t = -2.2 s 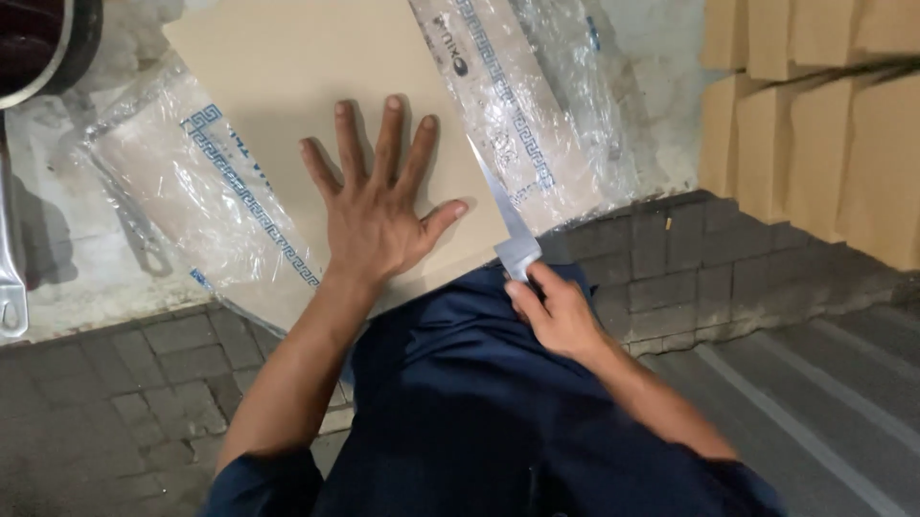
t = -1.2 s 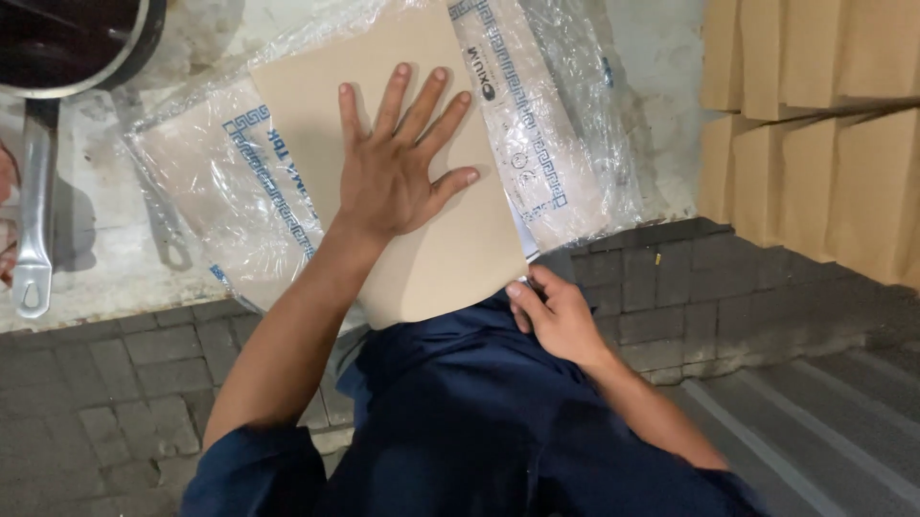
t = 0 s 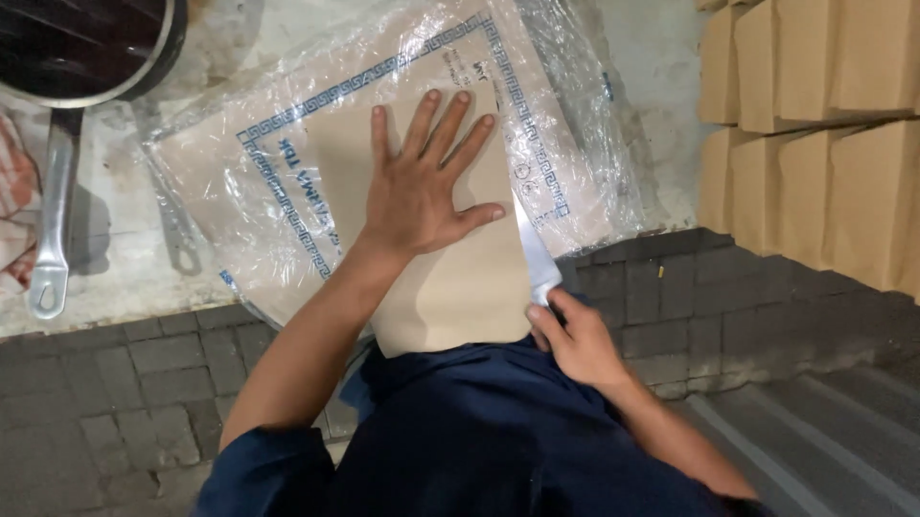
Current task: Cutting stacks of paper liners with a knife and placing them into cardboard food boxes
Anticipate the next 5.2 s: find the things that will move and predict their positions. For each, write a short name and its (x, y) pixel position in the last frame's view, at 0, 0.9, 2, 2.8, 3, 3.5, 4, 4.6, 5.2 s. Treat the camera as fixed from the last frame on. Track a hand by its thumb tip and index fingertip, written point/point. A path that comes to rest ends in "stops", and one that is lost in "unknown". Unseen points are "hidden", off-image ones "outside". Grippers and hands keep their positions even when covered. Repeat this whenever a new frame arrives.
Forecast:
chef's knife with black handle: (539, 266) (532, 237) (562, 211) (603, 50) (597, 56) (600, 71) stops
brown paper sheet: (424, 223) (421, 229) (418, 238) (416, 232) (402, 200) (365, 159) (361, 166) (373, 178) (368, 168)
left hand: (505, 210)/(490, 117) (502, 224)/(498, 133) (498, 196)/(487, 110) (366, 335)/(332, 314) (332, 292)/(312, 295) (329, 280)/(327, 317) (328, 294)/(324, 258) (342, 269)/(345, 278) (324, 242)/(332, 254)
right hand: (532, 308)/(541, 329) (533, 284)/(530, 289) (554, 281)/(550, 299) (605, 127)/(623, 96) (583, 157)/(598, 126) (477, 295)/(465, 238) (476, 275)/(464, 236) (491, 223)/(508, 210) (476, 219)/(492, 191)

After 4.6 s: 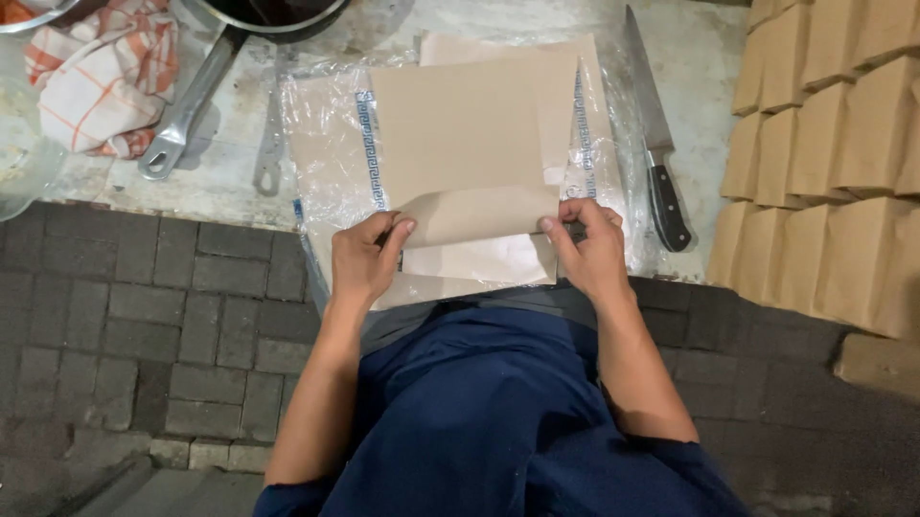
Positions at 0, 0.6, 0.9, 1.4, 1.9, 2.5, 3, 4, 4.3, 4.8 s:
brown paper sheet: (463, 155) (463, 145) (460, 167) (455, 173) (457, 172) (459, 166) (460, 162) (461, 160) (460, 161) (446, 141)
glossy brown paper sheet: (555, 144) (555, 144) (555, 144) (555, 144) (555, 144) (555, 144) (555, 144) (555, 144) (555, 144) (512, 72)
left hand: (413, 220)/(409, 232) (403, 194)/(401, 211) (413, 207)/(404, 225) (429, 226)/(419, 233) (453, 211)/(452, 173) (452, 208)/(456, 185) (452, 205)/(458, 180) (465, 219)/(466, 177) (463, 220)/(461, 178) (456, 189)/(441, 150)
right hand: (543, 225)/(559, 218) (536, 213)/(556, 193) (540, 204)/(559, 181) (538, 192)/(556, 174) (525, 181)/(557, 151) (529, 182)/(556, 155) (474, 225)/(485, 201) (493, 225)/(512, 212) (486, 238)/(505, 237) (533, 203)/(551, 209)

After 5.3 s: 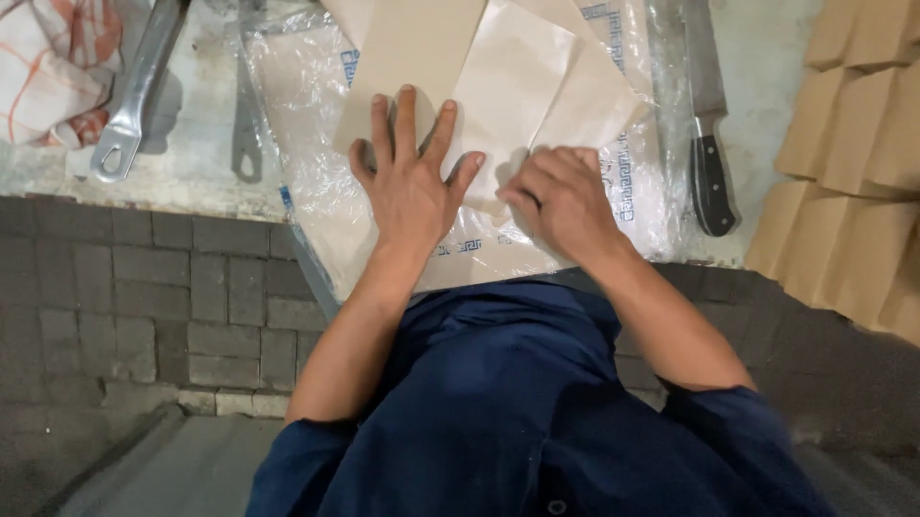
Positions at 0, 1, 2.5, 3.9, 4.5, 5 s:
chef's knife with black handle: (707, 101) (707, 101) (635, 247) (586, 257) (597, 261) (589, 247)
brown paper sheet: (453, 98) (491, 130) (491, 152) (497, 164) (484, 177) (483, 190)
glossy brown paper sheet: (582, 79) (566, 34) (628, 100) (635, 65) stops
left hand: (481, 152)/(451, 99) (483, 204)/(484, 143) (471, 174)/(463, 124) (585, 211)/(574, 120) (571, 235)/(576, 148) (582, 214)/(590, 137)
right hand: (497, 191)/(517, 194) (546, 195)/(559, 197) (645, 301)/(656, 261) (574, 307)/(568, 301) (576, 317)/(574, 331) (558, 296)/(555, 300)

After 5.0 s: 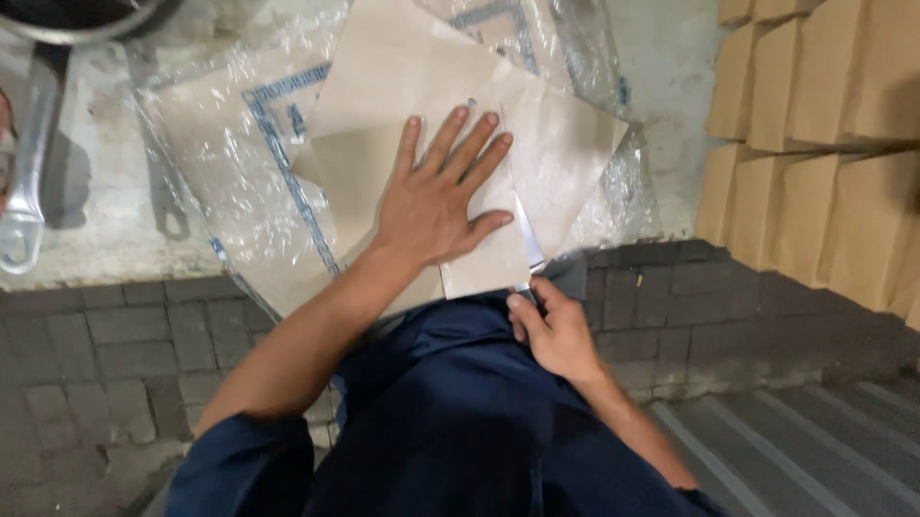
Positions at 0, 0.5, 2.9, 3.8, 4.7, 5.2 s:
chef's knife with black handle: (529, 247) (593, 232) (564, 113) stops
brown paper sheet: (402, 213) (399, 218) (431, 221) stops
small paper liner: hidden (479, 258) outside (426, 139) outside outside
left hand: (514, 217)/(509, 137) (512, 224)/(507, 145) (886, 381)/outside (356, 185)/(354, 164) outside outside
right hand: (513, 298)/(511, 303) (575, 289)/(565, 292) outside (530, 183)/(552, 96) outside outside

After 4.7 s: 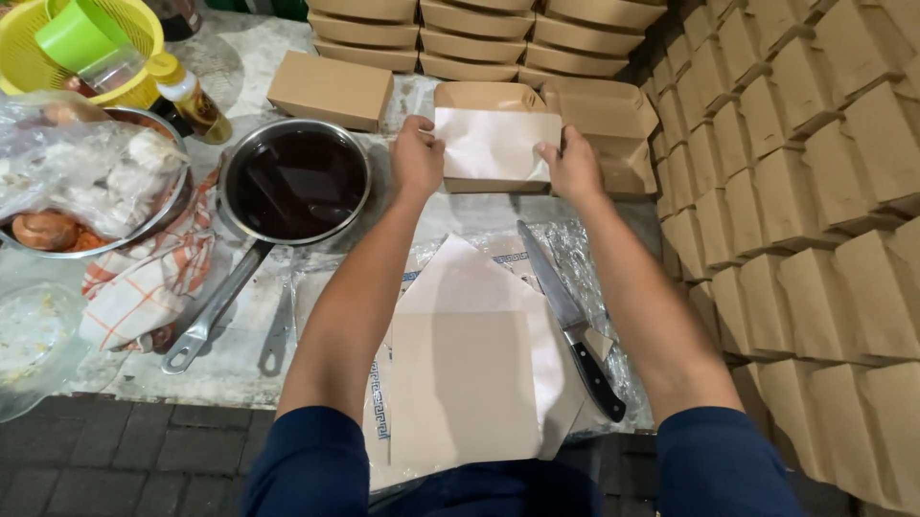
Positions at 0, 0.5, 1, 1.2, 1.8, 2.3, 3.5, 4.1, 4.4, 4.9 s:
small paper liner: (496, 145) (491, 188) (489, 188) (493, 192) (491, 193) (490, 193) (510, 244) hidden hidden hidden
cardboard food box: (492, 129) (487, 156) (491, 159) (492, 160) (490, 159) (490, 160) (498, 201) (547, 280) (540, 293) (537, 302)
left hand: (438, 143)/(431, 131) (431, 189)/(432, 176) (438, 175)/(438, 163) (449, 178)/(456, 159) (443, 181)/(445, 185) (440, 180)/(430, 180) (427, 192)/(396, 179) (476, 345)/(493, 289) (495, 355)/(500, 307) (506, 360)/(497, 306)
right hand: (535, 145)/(555, 143) (522, 192)/(535, 197) (528, 190)/(540, 188) (528, 192)/(539, 191) (532, 196)/(540, 180) (519, 211)/(527, 184) (574, 239)/(580, 210) (588, 276)/(614, 239) (575, 301)/(601, 273) (536, 351)/(542, 336)

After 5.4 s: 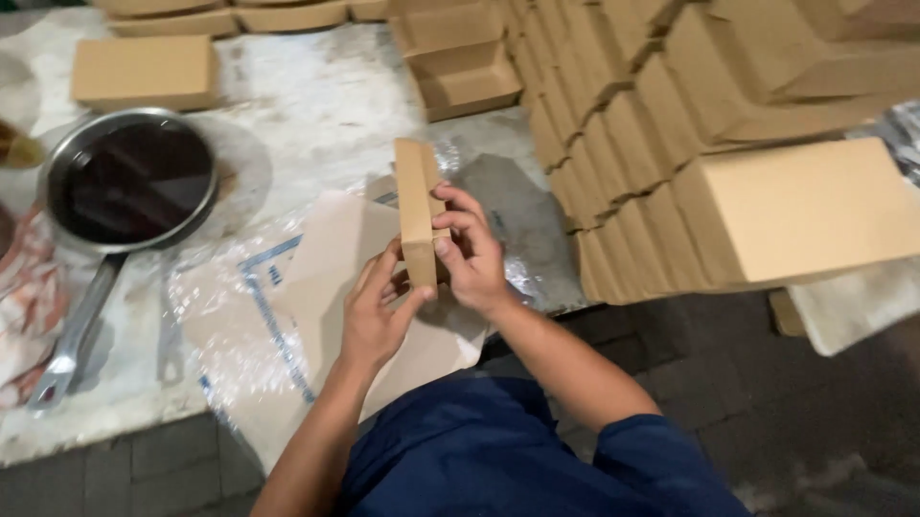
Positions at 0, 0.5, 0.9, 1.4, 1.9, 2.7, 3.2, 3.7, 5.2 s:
brown paper sheet: (395, 352) (395, 352) (395, 352) (395, 352) (371, 325) (378, 300) (388, 296) (380, 296) (378, 290)
cardboard food box: (421, 215) (580, 256) outside (916, 203) hidden hidden hidden hidden hidden
left hand: (433, 291)/(398, 237) (518, 353)/(509, 289) (804, 250)/(840, 240) (666, 200)/(766, 171) (383, 377)/(364, 315) (376, 358)/(387, 352) (338, 331)/(332, 337) (327, 316)/(317, 330) (320, 301)/(336, 281)
right hand: (440, 241)/(435, 227) (574, 442)/(608, 367) (526, 412)/(530, 388) (506, 384)/(500, 371) (468, 295)/(472, 271) (445, 355)/(430, 314) (435, 299)/(454, 274) (422, 283)/(440, 259) (414, 287)/(429, 274)

